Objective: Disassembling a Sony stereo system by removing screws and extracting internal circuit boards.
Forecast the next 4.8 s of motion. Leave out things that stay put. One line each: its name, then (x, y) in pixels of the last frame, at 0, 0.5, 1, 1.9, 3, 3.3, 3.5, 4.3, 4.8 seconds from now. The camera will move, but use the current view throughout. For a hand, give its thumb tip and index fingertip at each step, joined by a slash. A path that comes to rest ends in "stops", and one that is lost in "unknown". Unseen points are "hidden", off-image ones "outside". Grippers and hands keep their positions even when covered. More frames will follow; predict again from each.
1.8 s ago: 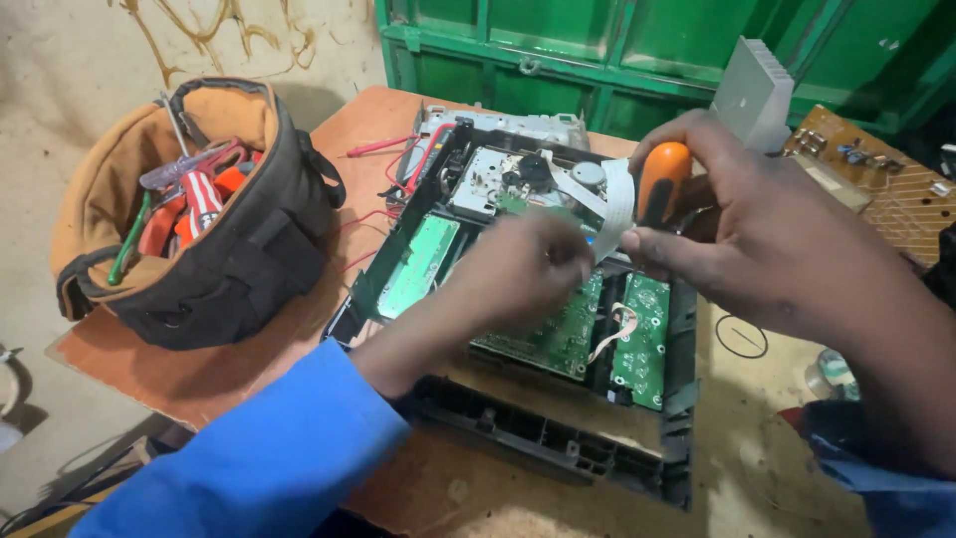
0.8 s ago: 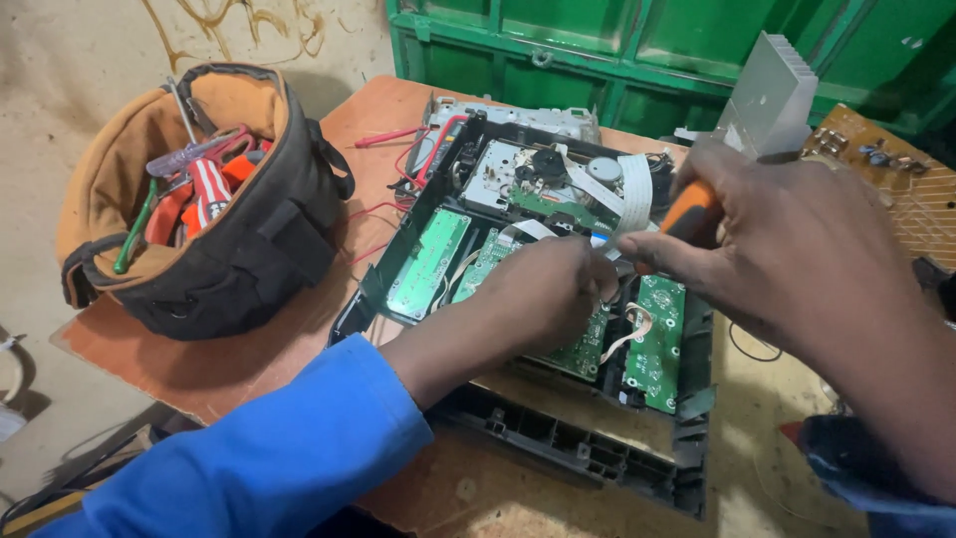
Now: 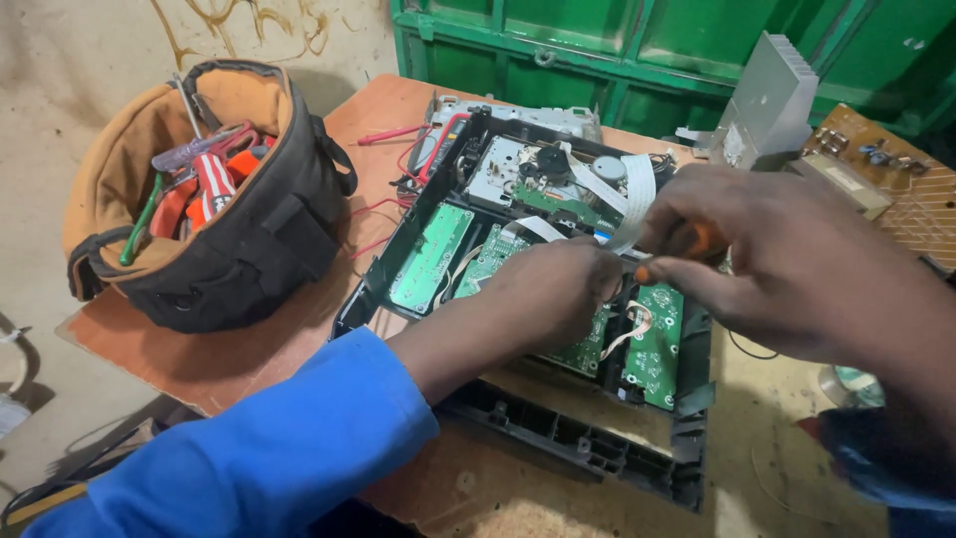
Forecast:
orange and black screwdriver: (675, 251) (671, 254) (667, 255) (672, 253) (696, 245) (860, 239) outside outside (691, 209)
left hand: (575, 297)/(594, 304) (581, 293)/(602, 302) (578, 295)/(635, 284) (575, 296)/(617, 290) (598, 294)/(610, 299) (623, 301)/(629, 300) (733, 328)/(748, 333) (780, 291)/(793, 319) (583, 278)/(593, 289)
right hand: (649, 270)/(652, 256) (661, 268)/(659, 242) (668, 277)/(659, 246) (630, 272)/(671, 240) (674, 269)/(675, 260) (830, 270)/(829, 251) outside outside (674, 223)/(678, 214)

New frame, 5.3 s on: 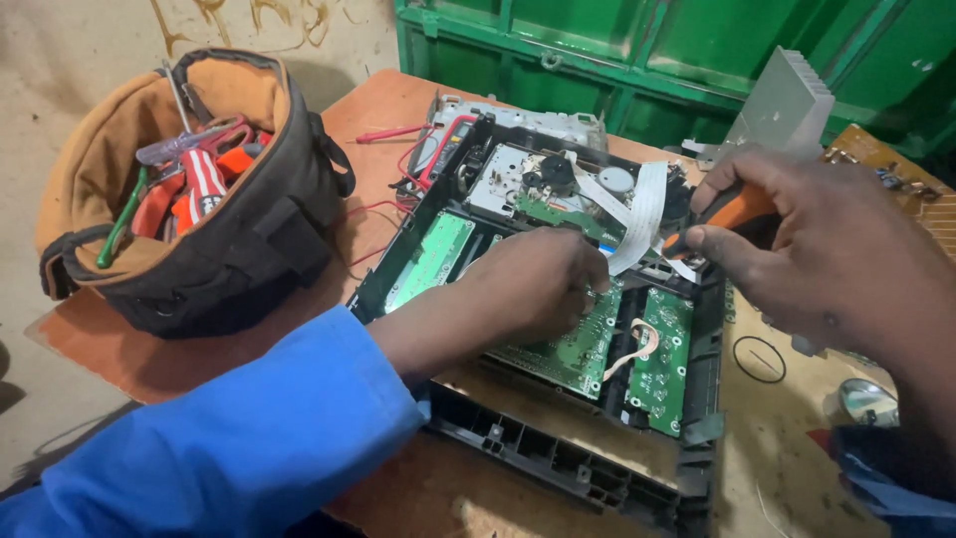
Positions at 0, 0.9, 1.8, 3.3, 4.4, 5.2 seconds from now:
left hand: (573, 294)/(604, 293) (582, 302)/(599, 295) (580, 300)/(599, 292) (566, 294)/(605, 298) (587, 301)/(605, 279) (609, 277)/(605, 277)
right hand: (694, 236)/(701, 229) (693, 237)/(700, 217) (686, 235)/(705, 216) (660, 220)/(711, 221) (667, 225)/(709, 219) (668, 227)/(700, 212)

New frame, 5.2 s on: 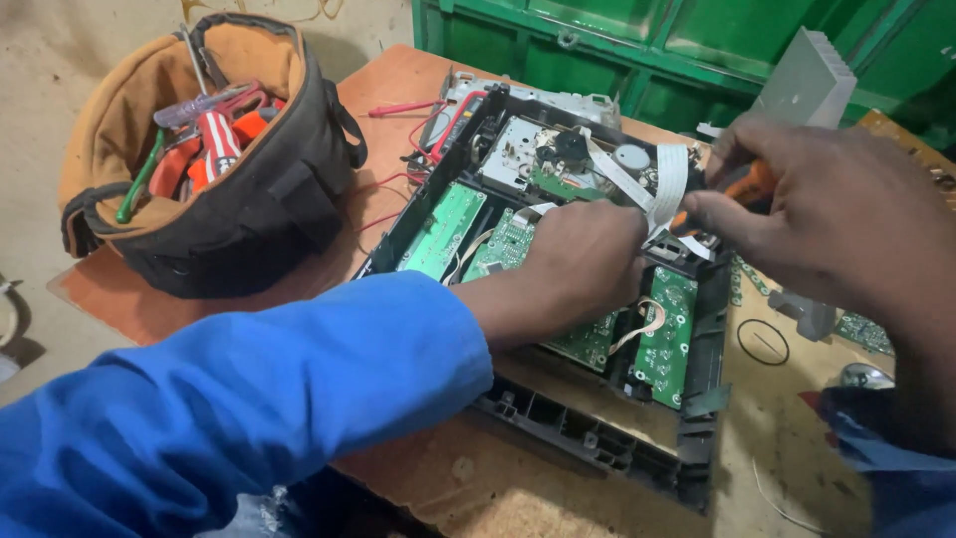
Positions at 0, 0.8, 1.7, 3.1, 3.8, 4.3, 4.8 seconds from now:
orange and black screwdriver: (723, 197) (710, 209) (715, 205) (726, 206) hidden hidden outside
left hand: (624, 256)/(620, 256) (627, 259)/(619, 274) (631, 257)/(627, 267) (626, 253)/(625, 272) (839, 360)/(811, 366) (893, 399)/(877, 407) (687, 257)/(650, 268)
right hand: (687, 204)/(721, 190) (706, 222)/(716, 207) (686, 216)/(729, 199) (731, 224)/(719, 212) unknown

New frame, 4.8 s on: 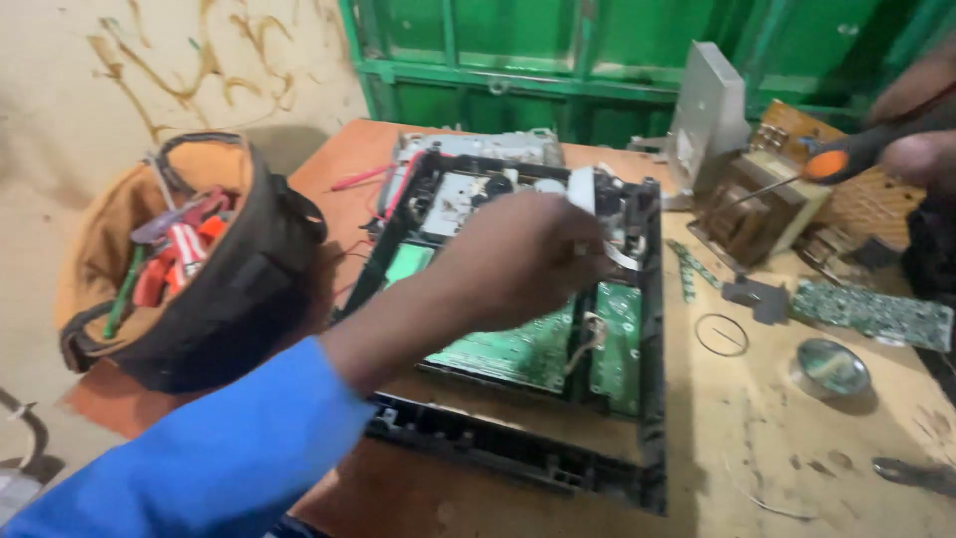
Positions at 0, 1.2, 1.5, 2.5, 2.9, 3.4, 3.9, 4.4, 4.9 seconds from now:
orange and black screwdriver: (859, 152) (553, 198) (522, 196) (486, 195) (481, 197) (480, 185) (431, 185) (443, 176) (467, 180)
left hand: (600, 262)/(571, 276) (436, 246)/(481, 246) (423, 239)/(464, 243) (444, 228)/(457, 235) (444, 215)/(451, 227) (435, 237)/(455, 242) (438, 236)/(461, 230) (436, 239)/(462, 235) (436, 239)/(457, 242)
right hand: (878, 159)/(865, 144) (543, 212)/(551, 202) (509, 205)/(518, 180) (477, 205)/(487, 183) (474, 206)/(483, 191) (446, 184)/(512, 177) (442, 191)/(424, 203) (449, 187)/(441, 177) (431, 189)/(481, 169)

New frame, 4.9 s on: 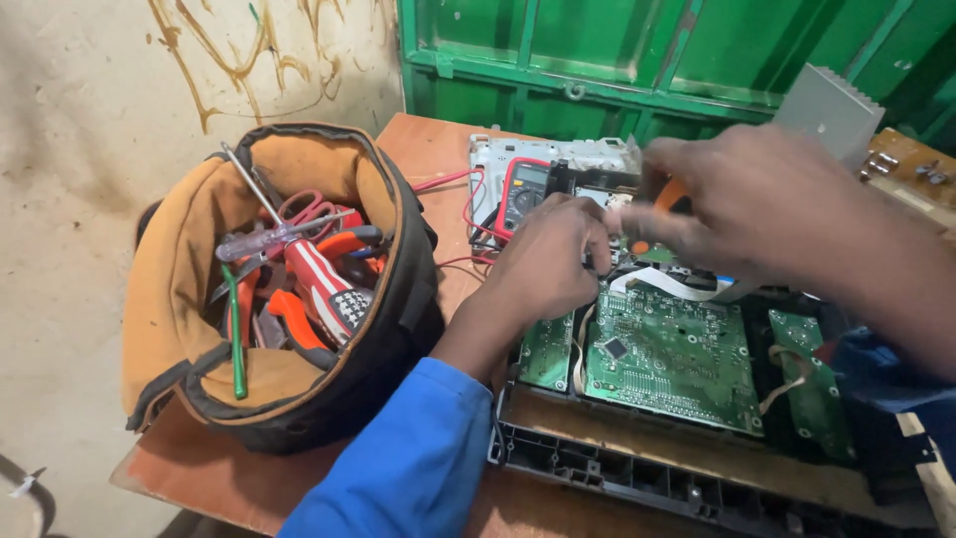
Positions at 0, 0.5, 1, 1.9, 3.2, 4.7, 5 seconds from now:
orange and black screwdriver: (657, 217) (658, 224) (675, 228) (702, 232) (692, 244) (674, 235) (673, 231)
left hand: (574, 275)/(601, 279) (573, 277)/(591, 290) (574, 279)/(587, 288) (578, 286)/(595, 284) (568, 275)/(583, 291) (567, 274)/(586, 281) (568, 270)/(585, 282)
right hand: (616, 226)/(666, 203) (666, 247)/(649, 235) (649, 230)/(678, 225) (687, 258)/(694, 236) (695, 270)/(682, 252) (652, 252)/(667, 245) (650, 250)/(671, 240)

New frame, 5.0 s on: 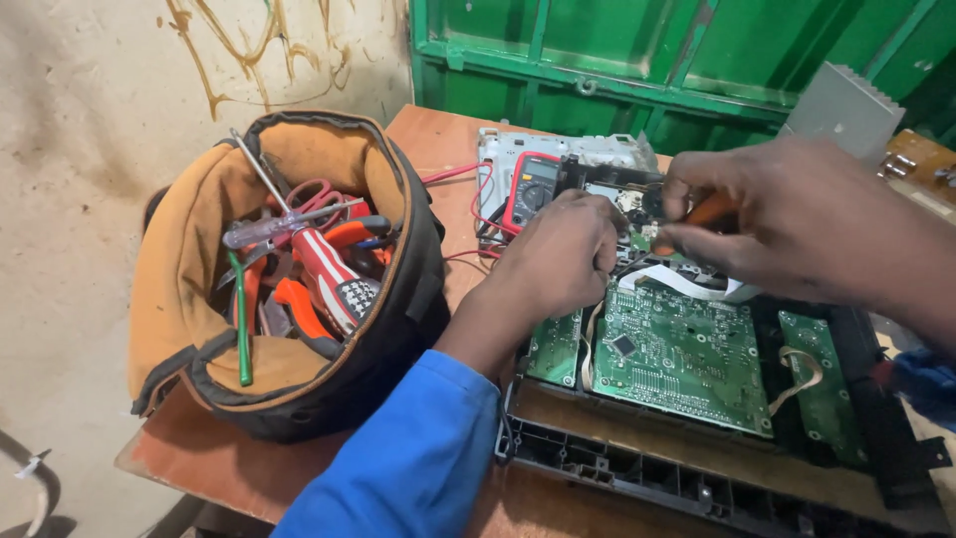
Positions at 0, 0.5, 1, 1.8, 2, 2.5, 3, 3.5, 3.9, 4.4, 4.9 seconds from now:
orange and black screwdriver: (690, 226) (697, 246) (723, 286) (767, 291) (782, 272) (655, 228) (624, 234) (590, 228) (629, 202) (665, 242) (662, 244)
left hand: (580, 265)/(597, 277) (579, 270)/(595, 280) (603, 278)/(600, 287) (604, 269)/(604, 282) (575, 263)/(611, 270) (568, 249)/(606, 251) (574, 254)/(597, 239) (562, 239)/(568, 246) (577, 248)/(594, 247) (603, 282)/(614, 276) (599, 284)/(610, 276)
right hand: (666, 245)/(688, 235) (683, 267)/(701, 250) (717, 294)/(726, 292) (740, 301)/(765, 293) (761, 281)/(768, 272) (648, 253)/(643, 218) (614, 264)/(607, 247) (574, 231)/(590, 210) (611, 219)/(620, 193) (645, 253)/(663, 234) (646, 257)/(662, 236)

